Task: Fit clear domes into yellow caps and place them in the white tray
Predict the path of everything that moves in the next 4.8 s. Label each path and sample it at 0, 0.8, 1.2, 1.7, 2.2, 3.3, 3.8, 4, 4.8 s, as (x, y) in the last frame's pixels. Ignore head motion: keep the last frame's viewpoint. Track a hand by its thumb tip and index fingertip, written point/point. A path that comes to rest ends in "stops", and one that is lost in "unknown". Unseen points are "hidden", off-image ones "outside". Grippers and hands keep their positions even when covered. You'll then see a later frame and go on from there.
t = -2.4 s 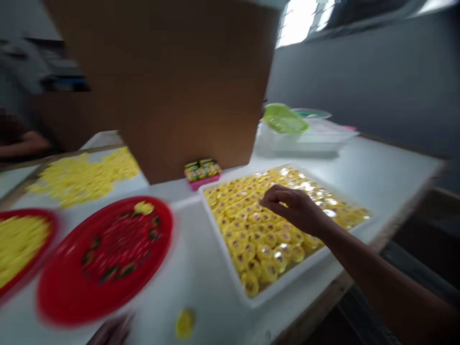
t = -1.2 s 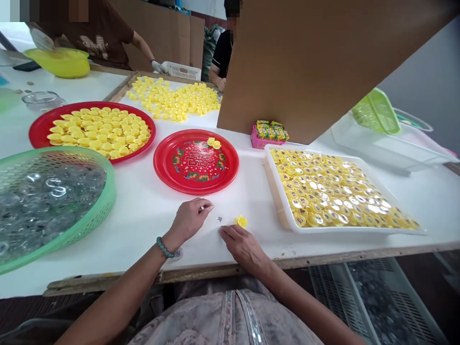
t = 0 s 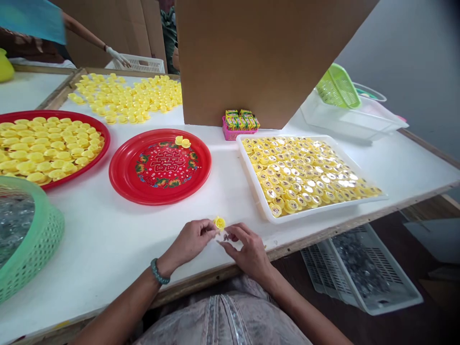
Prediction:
clear plastic dome: (224, 237) (220, 224) (221, 227) (228, 229) (230, 228) (217, 225) (214, 227) (217, 222) (215, 226)
left hand: (215, 231)/(218, 234) (214, 219)/(223, 219) (215, 221)/(220, 223) (217, 218)/(219, 220) (216, 218)/(219, 217) (216, 224)/(217, 220) (214, 222)/(210, 221) (214, 224)/(211, 219) (215, 222)/(218, 221)
right hand: (224, 242)/(224, 233) (221, 226)/(219, 222) (221, 229)/(219, 222) (220, 231)/(221, 216) (232, 234)/(228, 222) (216, 231)/(219, 221) (217, 225)/(220, 215) (216, 228)/(217, 220) (217, 228)/(215, 218)

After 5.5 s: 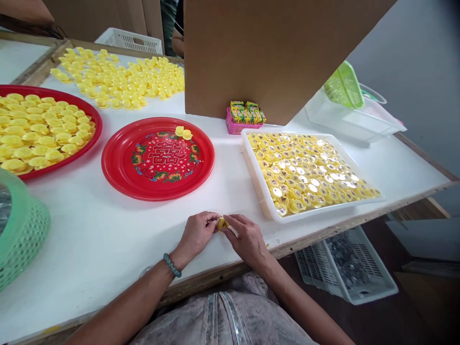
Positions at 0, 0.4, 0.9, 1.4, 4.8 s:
yellow plastic cap: (222, 224) (221, 224) (222, 224) (223, 231) (334, 150)
clear plastic dome: (223, 225) (222, 225) (222, 226) (223, 230) (335, 149)
right hand: (225, 227)/(220, 218) (225, 229)/(220, 223) (225, 229)/(220, 224) (226, 231)/(218, 227) (330, 156)/(333, 147)

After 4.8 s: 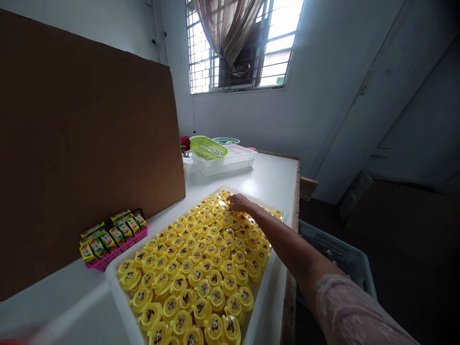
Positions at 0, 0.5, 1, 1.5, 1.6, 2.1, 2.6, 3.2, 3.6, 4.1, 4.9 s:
right hand: (229, 211)/(226, 200) (202, 268)/(191, 260) unknown

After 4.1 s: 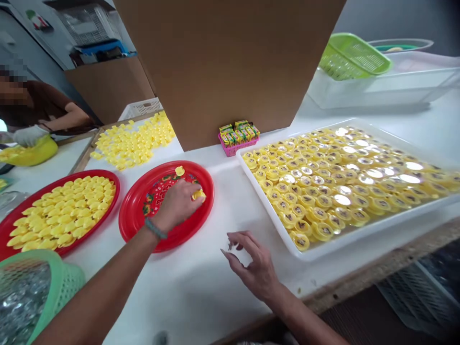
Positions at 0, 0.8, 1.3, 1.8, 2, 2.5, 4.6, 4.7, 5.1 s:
clear plastic dome: (231, 246) (234, 276) (219, 275) (215, 273) (225, 275) (206, 268) hidden hidden hidden
yellow plastic cap: (199, 196) (217, 275) (215, 274) (215, 272) (218, 273) stops
clear plastic dome: (161, 338) (161, 338) (161, 338) (161, 338) (161, 338) (161, 338) (161, 338) (161, 338) (171, 334)
left hand: (203, 196)/(203, 192) (205, 266)/(206, 274) (207, 271)/(217, 266) (210, 271)/(217, 268) (207, 268)/(215, 264) (205, 263)/(210, 257) unknown
right hand: (232, 252)/(229, 239) (234, 282)/(230, 265) (221, 279)/(217, 269) (221, 272)/(220, 272) (219, 280)/(215, 260) (230, 274)/(222, 265) (215, 322)/(213, 311) (215, 325)/(212, 313) (215, 324)/(211, 320)

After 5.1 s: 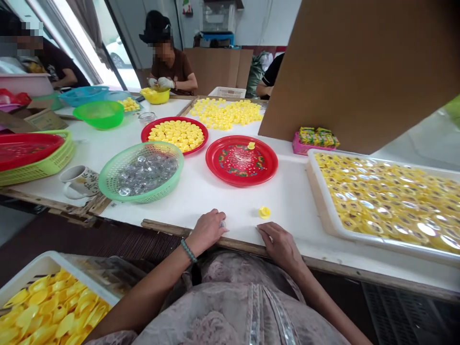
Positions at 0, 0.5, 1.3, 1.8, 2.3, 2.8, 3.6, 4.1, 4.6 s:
clear plastic dome: (224, 225) (241, 205) (276, 196) (272, 193) (273, 194) (273, 198) (270, 210) stops
left hand: (227, 229)/(226, 223) (237, 205)/(242, 201) (280, 189)/(274, 193) (271, 190)/(270, 191) (270, 189)/(273, 194) (272, 196)/(269, 201) (264, 201)/(269, 203) (265, 204)/(270, 206) (266, 205)/(265, 203)
right hand: (261, 230)/(256, 230) (264, 231)/(258, 230) (282, 200)/(279, 193) (277, 200)/(274, 193) (280, 197)/(277, 195) (280, 200)/(275, 192) (269, 216)/(273, 212) (270, 214)/(268, 209) (267, 214)/(266, 206)

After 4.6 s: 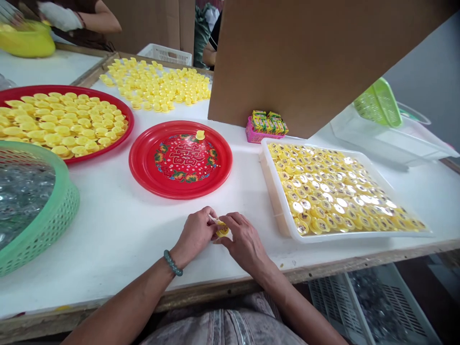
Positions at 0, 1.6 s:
yellow plastic cap: (222, 230) (240, 215)
clear plastic dome: (222, 228) (241, 213)
left hand: (219, 224)/(217, 221) (207, 132)/(207, 128)
right hand: (222, 235)/(219, 225) (206, 228)/(199, 232)

